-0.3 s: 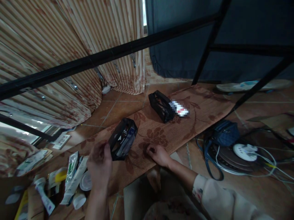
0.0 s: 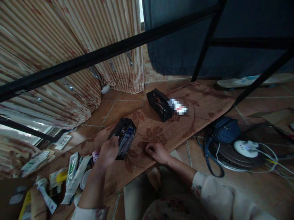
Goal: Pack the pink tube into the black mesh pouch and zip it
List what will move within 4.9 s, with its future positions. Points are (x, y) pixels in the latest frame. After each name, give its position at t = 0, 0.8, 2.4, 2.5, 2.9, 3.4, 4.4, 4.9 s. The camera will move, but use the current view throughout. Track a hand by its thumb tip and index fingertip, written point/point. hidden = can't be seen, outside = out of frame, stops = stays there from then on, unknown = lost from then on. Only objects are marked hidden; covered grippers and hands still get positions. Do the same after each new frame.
black mesh zipper pouch: (123, 137) (127, 136) (120, 135) (120, 135) (120, 135) (121, 137) (123, 149) (125, 151)
left hand: (116, 139)/(120, 140) (133, 141)/(136, 139) (134, 130)/(131, 128) (135, 131)/(131, 128) (137, 131)/(135, 128) (131, 135)/(134, 133) (114, 172)/(128, 162) (139, 163)/(142, 151)

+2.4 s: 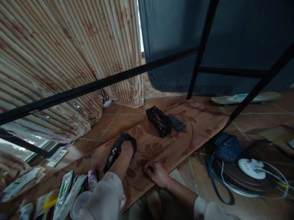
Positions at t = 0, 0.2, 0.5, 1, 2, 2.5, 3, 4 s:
black mesh zipper pouch: (119, 151) (119, 151) (119, 151) (120, 154) (121, 167) (124, 170) (125, 174) (125, 170)
left hand: (134, 146)/(131, 143) (134, 147)/(131, 144) (136, 148)/(134, 144) (130, 151)/(133, 150) (110, 196)/(126, 183) (137, 184)/(141, 170) (138, 191)/(143, 176) (134, 174)/(137, 176)
right hand: (148, 170)/(145, 172) (147, 170)/(144, 172) (147, 170)/(144, 172) (147, 170)/(145, 172) (147, 167)/(146, 167) (146, 169)/(146, 169) (145, 171)/(143, 163) (146, 170)/(145, 166)

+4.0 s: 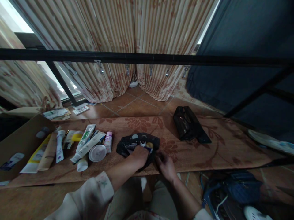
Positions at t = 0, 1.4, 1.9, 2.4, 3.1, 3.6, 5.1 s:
black mesh zipper pouch: (138, 147) (137, 144) (139, 144) (138, 145) (139, 142) (151, 143) (152, 133)
left hand: (146, 154)/(146, 157) (145, 146)/(147, 146) (117, 136)/(117, 128) (131, 153)/(128, 143) (128, 149)/(126, 143) (146, 174)/(142, 161) (147, 149)/(146, 144)
right hand: (157, 157)/(155, 153) (156, 156)/(155, 154) (157, 157)/(155, 153) (153, 161)/(159, 143) (149, 156)/(151, 147) (157, 147)/(157, 147) (157, 153)/(156, 146)

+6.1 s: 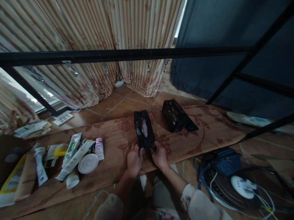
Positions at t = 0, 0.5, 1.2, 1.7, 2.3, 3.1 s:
left hand: (141, 148)/(141, 148) (142, 149)/(139, 147) (145, 144)/(138, 134) (141, 142)/(141, 137) (138, 143)/(140, 135) (140, 143)/(139, 141)

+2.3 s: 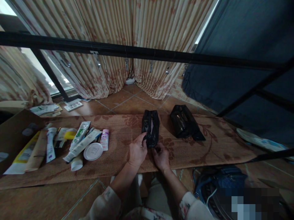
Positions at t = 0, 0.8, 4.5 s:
black mesh zipper pouch: (151, 128) (151, 128) (171, 120)
left hand: (144, 141)/(147, 134) (146, 142)/(145, 140) unknown
right hand: (153, 148)/(153, 145) (154, 149)/(153, 147) (181, 143)/(181, 138)

